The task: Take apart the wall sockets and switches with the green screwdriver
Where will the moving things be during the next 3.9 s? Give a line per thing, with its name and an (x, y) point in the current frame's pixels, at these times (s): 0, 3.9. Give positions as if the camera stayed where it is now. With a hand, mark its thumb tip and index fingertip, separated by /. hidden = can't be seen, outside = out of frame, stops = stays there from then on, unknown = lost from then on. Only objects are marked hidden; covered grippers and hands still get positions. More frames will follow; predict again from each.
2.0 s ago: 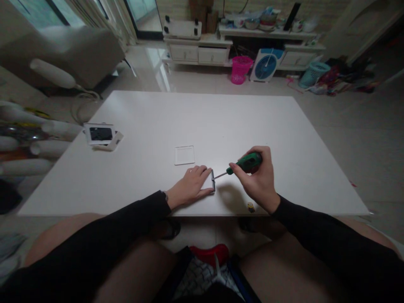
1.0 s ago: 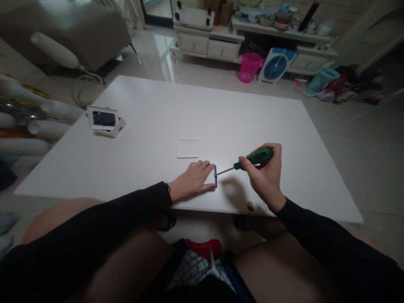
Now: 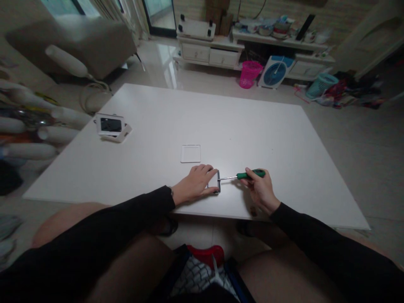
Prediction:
white socket cover with plug holes: (213, 180) (188, 157)
left hand: (219, 189)/(218, 174) (194, 168)/(199, 163)

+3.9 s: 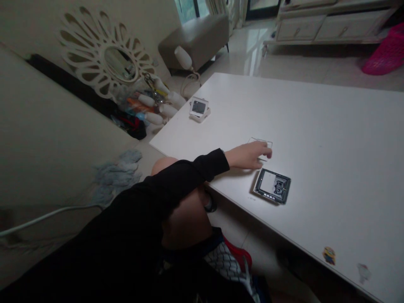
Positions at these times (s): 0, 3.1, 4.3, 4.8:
green-handled screwdriver: hidden hidden (381, 212) (372, 211)
white switch rocker cover: (267, 182) (274, 188) stops
left hand: (261, 164)/(269, 162) (266, 203)/(283, 178) (270, 204)/(285, 180) (272, 204)/(286, 181)

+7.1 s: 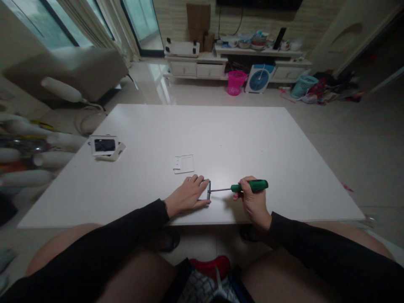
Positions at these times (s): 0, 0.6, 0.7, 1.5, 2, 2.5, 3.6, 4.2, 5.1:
green-handled screwdriver: (242, 187) (241, 186) (240, 185) (241, 181) (241, 178) (239, 180) (244, 179) (243, 180) (241, 182)
white switch rocker cover: (204, 193) (204, 193) (204, 193) (204, 190) (188, 162) stops
left hand: (212, 203)/(209, 183) (212, 202)/(209, 183) (212, 201)/(210, 184) (214, 199)/(208, 183) (191, 168)/(187, 155) (191, 168)/(189, 156) (195, 198)/(200, 182) (195, 193)/(200, 183) (195, 192)/(201, 184)
right hand: (240, 178)/(241, 184) (243, 175)/(243, 181) (243, 174)/(242, 181) (243, 167)/(244, 176) (245, 165)/(246, 175) (242, 168)/(244, 174) (242, 170)/(247, 172) (241, 173)/(246, 174) (239, 175)/(244, 176)

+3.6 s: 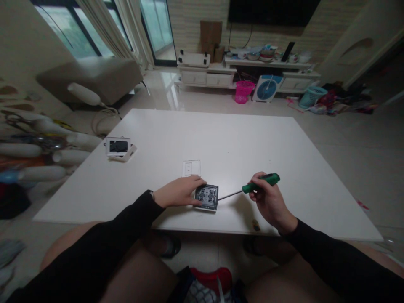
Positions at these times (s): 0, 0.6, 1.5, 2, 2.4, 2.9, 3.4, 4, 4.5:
right hand: (251, 178)/(256, 180) (250, 181)/(255, 183) (248, 183)/(253, 184) (246, 183)/(251, 184) (245, 183)/(251, 184) (244, 184)/(250, 185) (244, 183)/(249, 185) (246, 181)/(249, 186) (246, 180)/(249, 186)

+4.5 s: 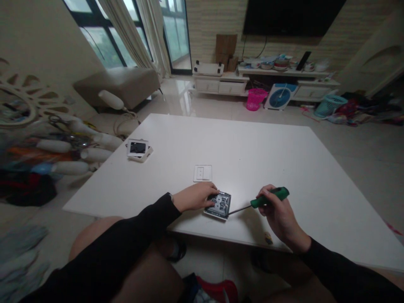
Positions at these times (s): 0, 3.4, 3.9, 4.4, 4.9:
green-handled screwdriver: (261, 201) hidden (268, 211) (267, 209) (262, 210)

